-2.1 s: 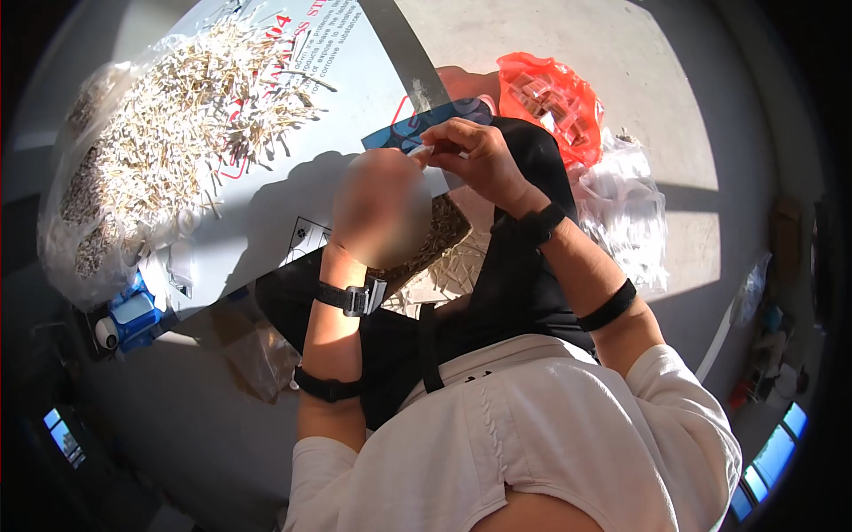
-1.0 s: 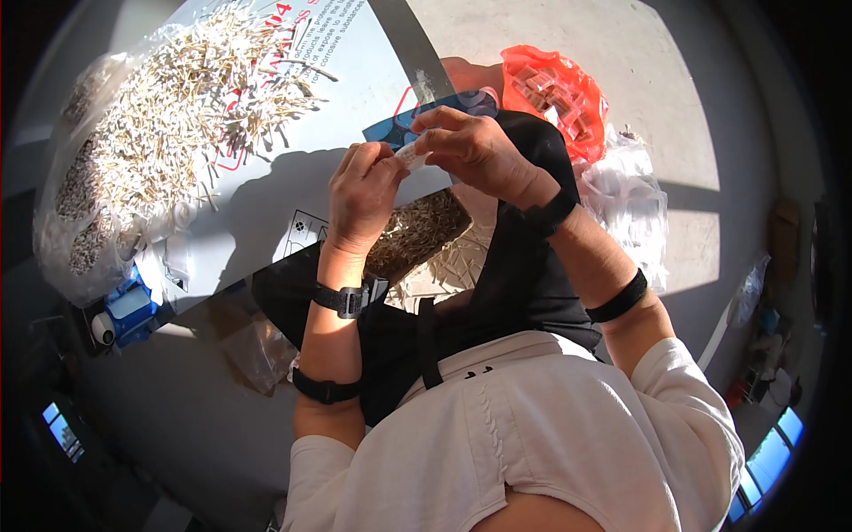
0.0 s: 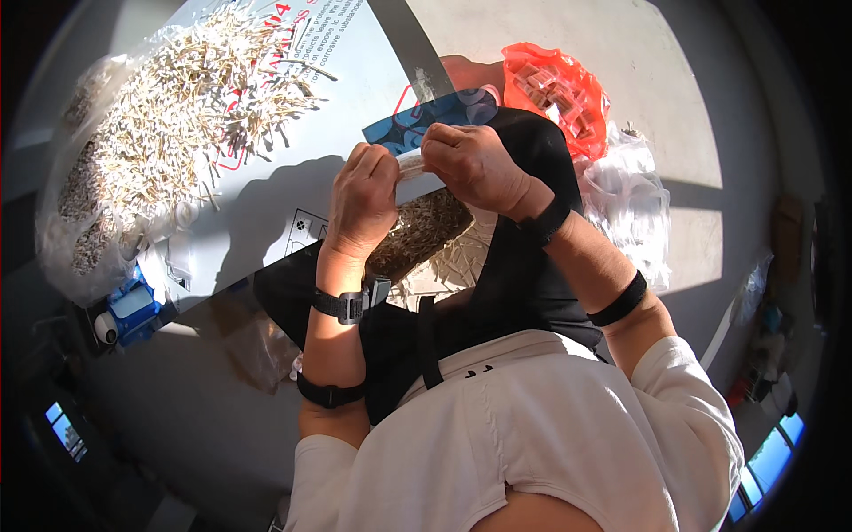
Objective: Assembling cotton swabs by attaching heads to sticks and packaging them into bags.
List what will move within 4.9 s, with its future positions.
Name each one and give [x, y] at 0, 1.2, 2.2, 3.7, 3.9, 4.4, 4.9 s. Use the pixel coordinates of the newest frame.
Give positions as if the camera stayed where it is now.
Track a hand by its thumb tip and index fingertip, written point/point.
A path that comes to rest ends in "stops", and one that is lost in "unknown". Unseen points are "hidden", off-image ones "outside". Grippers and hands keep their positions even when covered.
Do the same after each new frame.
small clear packet of cotton swabs with yellow label: [410, 164] [401, 160] [405, 162] [391, 153] [393, 156] [403, 158] [414, 155]
left hand: [391, 176]/[392, 173] [384, 163]/[383, 161] [391, 170]/[395, 166] [384, 150]/[377, 147] [385, 151]/[377, 148] [375, 157]/[368, 154] [403, 147]/[394, 147]
right hand: [429, 163]/[434, 159] [418, 159]/[424, 154] [411, 168]/[419, 156] [401, 147]/[403, 142] [400, 149]/[401, 143] [459, 125]/[457, 112] [416, 145]/[420, 141]

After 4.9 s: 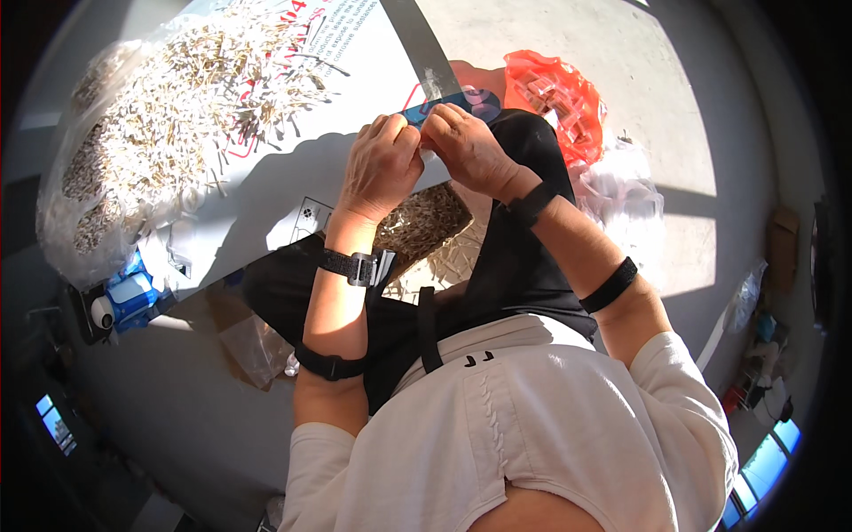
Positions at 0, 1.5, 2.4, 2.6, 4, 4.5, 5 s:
small clear packet of cotton swabs with yellow label: [425, 150] hidden [393, 158] [410, 169] [446, 363] [439, 348] [429, 333]
left hand: [414, 142]/[407, 142] [440, 122]/[424, 84] [398, 141]/[389, 139] [429, 178]/[407, 156] [426, 353]/[425, 363] [419, 345]/[420, 354] [411, 334]/[403, 339]
right hand: [426, 141]/[431, 137] [436, 188]/[435, 180] [423, 190]/[427, 163] [420, 201]/[419, 145] [464, 369]/[467, 353] [461, 356]/[459, 338] [449, 334]/[449, 314]

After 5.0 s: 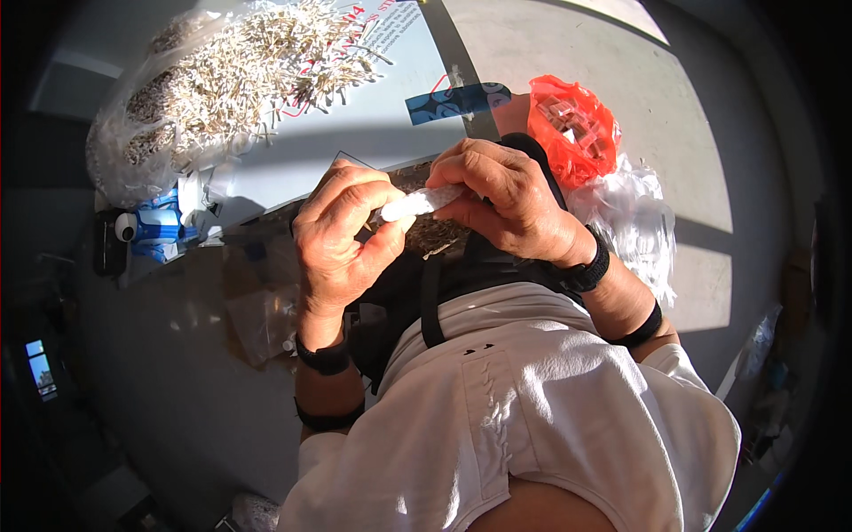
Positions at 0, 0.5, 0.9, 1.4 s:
small clear packet of cotton swabs with yellow label: [421, 202] [425, 175] [415, 158] hidden
left hand: [405, 209]/[397, 191] [376, 189]/[373, 147] [417, 199]/[414, 179] [368, 166]/[372, 165]
right hand: [440, 216]/[439, 181] [430, 149]/[423, 167] [431, 151]/[423, 171] [440, 204]/[434, 211]

